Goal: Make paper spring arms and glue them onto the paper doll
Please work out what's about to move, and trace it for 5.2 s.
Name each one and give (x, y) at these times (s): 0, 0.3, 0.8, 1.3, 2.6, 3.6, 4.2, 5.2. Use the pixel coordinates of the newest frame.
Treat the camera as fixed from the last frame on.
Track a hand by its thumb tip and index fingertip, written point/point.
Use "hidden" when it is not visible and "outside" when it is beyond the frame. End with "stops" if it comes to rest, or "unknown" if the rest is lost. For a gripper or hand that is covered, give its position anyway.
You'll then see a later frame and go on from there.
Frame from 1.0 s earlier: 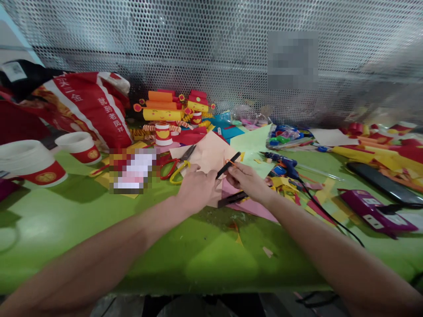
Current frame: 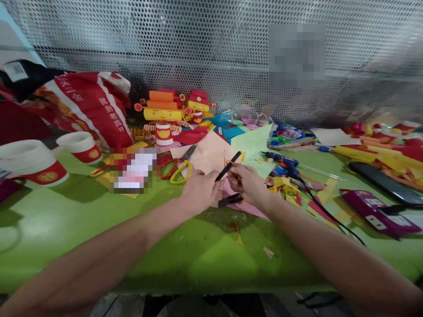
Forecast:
black pen: (227, 166) (234, 166) (231, 164) (228, 165) (227, 162) (227, 168) (224, 157) (245, 159)
left hand: (219, 181)/(215, 183) (222, 180)/(218, 184) (220, 178)/(212, 178) (218, 181)/(211, 180) (219, 177)/(214, 186) (220, 182)/(219, 191) (217, 171)/(215, 181) (207, 187)/(210, 192)
right hand: (229, 171)/(233, 177) (228, 170)/(233, 177) (228, 164)/(230, 178) (224, 169)/(227, 176) (228, 166)/(228, 176) (227, 171)/(235, 177) (255, 146)/(258, 162) (235, 165)/(229, 159)

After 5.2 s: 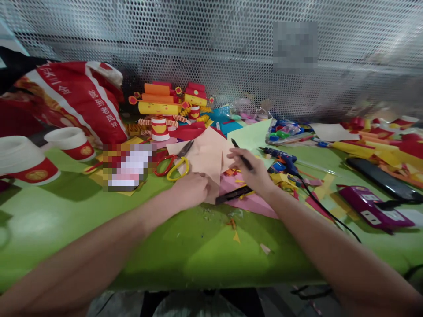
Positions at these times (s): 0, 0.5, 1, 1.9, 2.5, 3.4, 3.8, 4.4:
black pen: (242, 156) (222, 173) (225, 175) (223, 174) (222, 177) (225, 174) stops
left hand: (204, 184)/(206, 190) (203, 185)/(207, 176) (201, 179)/(203, 172) (202, 188)/(207, 178) (198, 183)/(203, 175) (234, 229)/(226, 196) (235, 228)/(223, 194) (164, 135)/(156, 126)
right hand: (232, 162)/(226, 155) (233, 184)/(211, 176) (220, 183)/(214, 181) (219, 186)/(213, 182) (220, 188)/(214, 186) (230, 187)/(214, 180) (229, 188)/(216, 183) (228, 185)/(214, 180)

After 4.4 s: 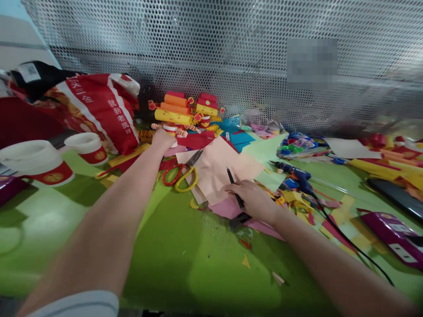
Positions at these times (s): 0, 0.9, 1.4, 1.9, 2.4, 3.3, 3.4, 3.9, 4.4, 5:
paper doll with orange hat: (172, 118) (170, 117) (171, 117) (161, 104) (176, 108) (208, 117) (204, 117) (207, 117) (177, 111) (164, 110)
left hand: (175, 142)/(168, 134) (180, 140)/(166, 135) (178, 138)/(163, 133) (171, 125)/(158, 122) unknown
right hand: (238, 199)/(223, 192) (235, 197)/(222, 192) (232, 195)/(222, 192) (231, 194)/(222, 192) (232, 195)/(222, 192) (236, 197)/(223, 193) (235, 197)/(223, 193) (231, 194)/(223, 193) stops

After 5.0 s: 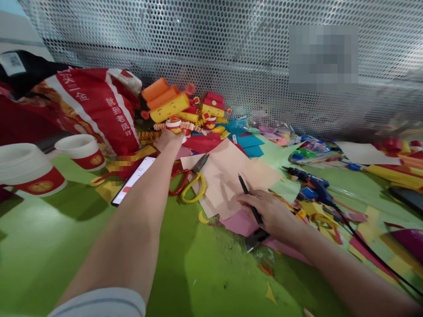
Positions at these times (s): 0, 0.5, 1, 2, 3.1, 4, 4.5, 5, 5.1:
black pen: (249, 199) (249, 198) (250, 198) (248, 197) (263, 195) (252, 184) stops
paper doll with orange hat: (169, 109) (173, 110) (176, 114) (174, 119) (178, 120) stops
left hand: (184, 132)/(168, 133) (184, 135)/(169, 131) (184, 135)/(167, 133) (187, 153)/(182, 150) (256, 266)/(241, 224) (253, 262)/(238, 228) stops
right hand: (246, 205)/(234, 202) (245, 206)/(234, 202) (245, 205)/(233, 202) (256, 211)/(234, 200) (263, 193)/(243, 187) (232, 187)/(235, 190) (232, 196)/(239, 198) (231, 200)/(238, 201) (230, 199)/(238, 200)

